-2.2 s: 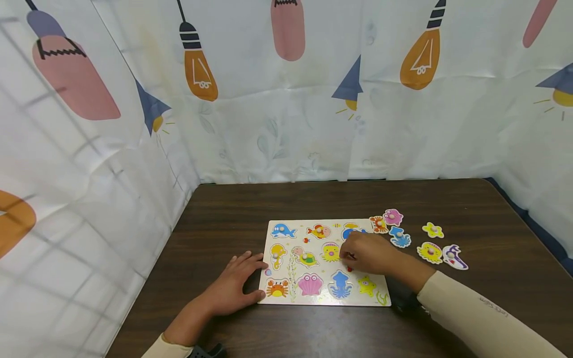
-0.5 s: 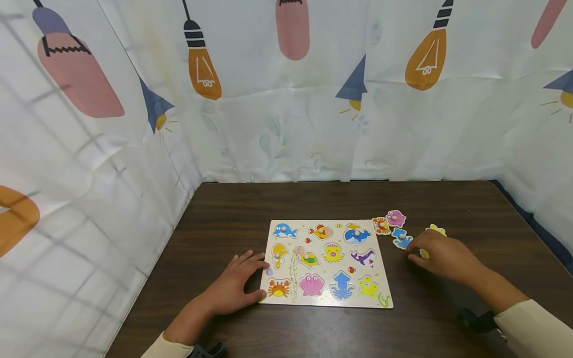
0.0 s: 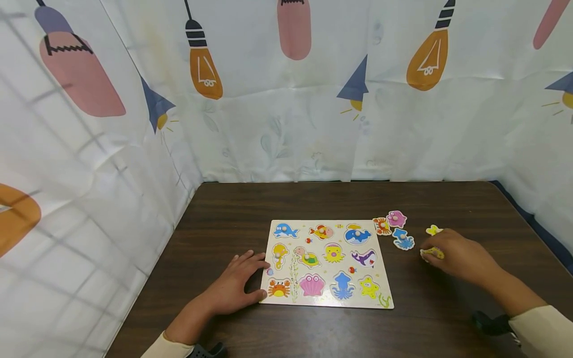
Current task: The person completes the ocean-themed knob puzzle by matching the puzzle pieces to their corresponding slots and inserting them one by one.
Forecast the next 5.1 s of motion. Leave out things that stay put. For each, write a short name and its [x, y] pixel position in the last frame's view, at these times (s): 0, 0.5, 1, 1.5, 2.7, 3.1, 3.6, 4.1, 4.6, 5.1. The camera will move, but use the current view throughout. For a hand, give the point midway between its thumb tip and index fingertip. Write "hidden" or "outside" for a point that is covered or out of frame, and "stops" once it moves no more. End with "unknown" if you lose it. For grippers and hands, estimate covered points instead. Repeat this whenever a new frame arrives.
yellow octopus puzzle piece: [432, 254] [434, 255] [433, 255] [424, 258] [391, 256] [381, 256] [370, 254] [358, 255] [350, 254] [342, 255]
right hand: [418, 259] [428, 258] [429, 262] [418, 266] [385, 262] [374, 262] [362, 260] [352, 260] [343, 259] [337, 260]

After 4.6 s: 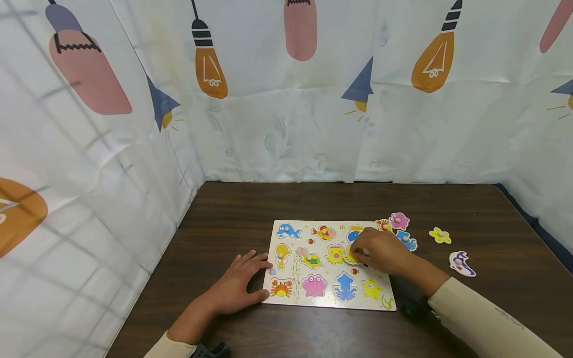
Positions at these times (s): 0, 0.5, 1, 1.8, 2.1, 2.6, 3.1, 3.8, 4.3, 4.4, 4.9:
yellow octopus puzzle piece: [353, 256] [345, 256] [338, 255] stops
right hand: [345, 260] [339, 261] [334, 259] [325, 260] [325, 260] [340, 260] [366, 263] [400, 261] [425, 260] [430, 261] [443, 257]

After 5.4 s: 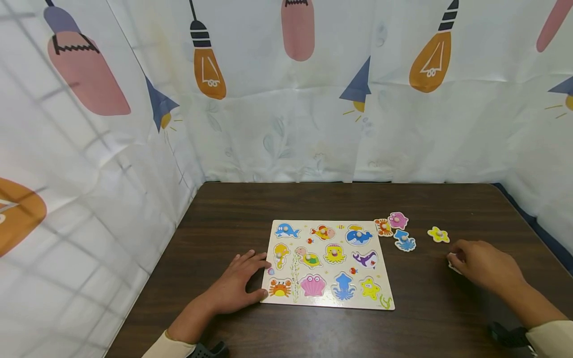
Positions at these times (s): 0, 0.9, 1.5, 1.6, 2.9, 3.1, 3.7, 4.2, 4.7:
purple shark puzzle piece: [458, 263] [440, 260] [427, 265] [422, 265] [385, 263] [381, 263] [373, 261] [366, 260] [364, 260]
right hand: [448, 258] [439, 269] [427, 275] [422, 276] [384, 271] [380, 271] [371, 271] [365, 270] [360, 270]

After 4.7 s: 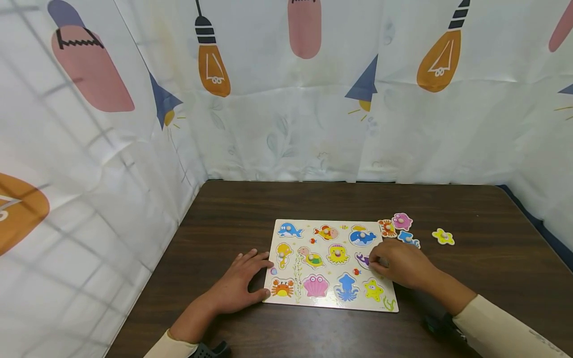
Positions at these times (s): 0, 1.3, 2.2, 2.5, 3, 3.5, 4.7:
orange crab puzzle piece: [388, 229] [388, 229] [387, 229] [388, 231] [392, 237] [398, 252] [400, 263]
right hand: [364, 271] [380, 253] [380, 235] [381, 236] [387, 241] [393, 259] [398, 272]

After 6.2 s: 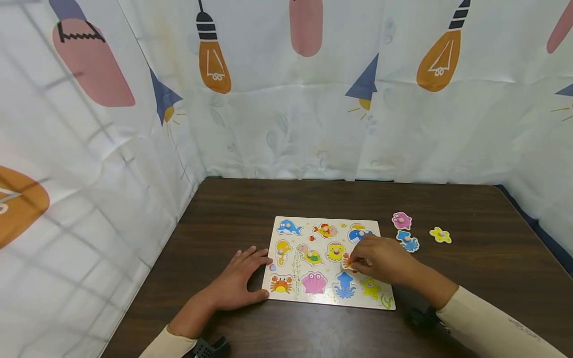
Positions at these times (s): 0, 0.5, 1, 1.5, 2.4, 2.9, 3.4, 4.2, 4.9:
orange crab puzzle piece: [351, 263] [338, 262] [327, 266] [316, 270] [298, 277] [289, 282] [280, 284] stops
right hand: [345, 270] [331, 273] [319, 276] [307, 280] [290, 284] [281, 287] [273, 290] [271, 289] [298, 284]

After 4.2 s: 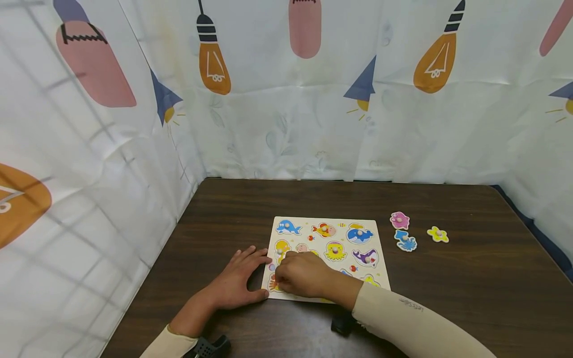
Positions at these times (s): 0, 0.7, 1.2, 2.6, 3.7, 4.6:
right hand: [270, 288] [297, 283] [322, 269] [375, 232] [389, 225] [390, 228]

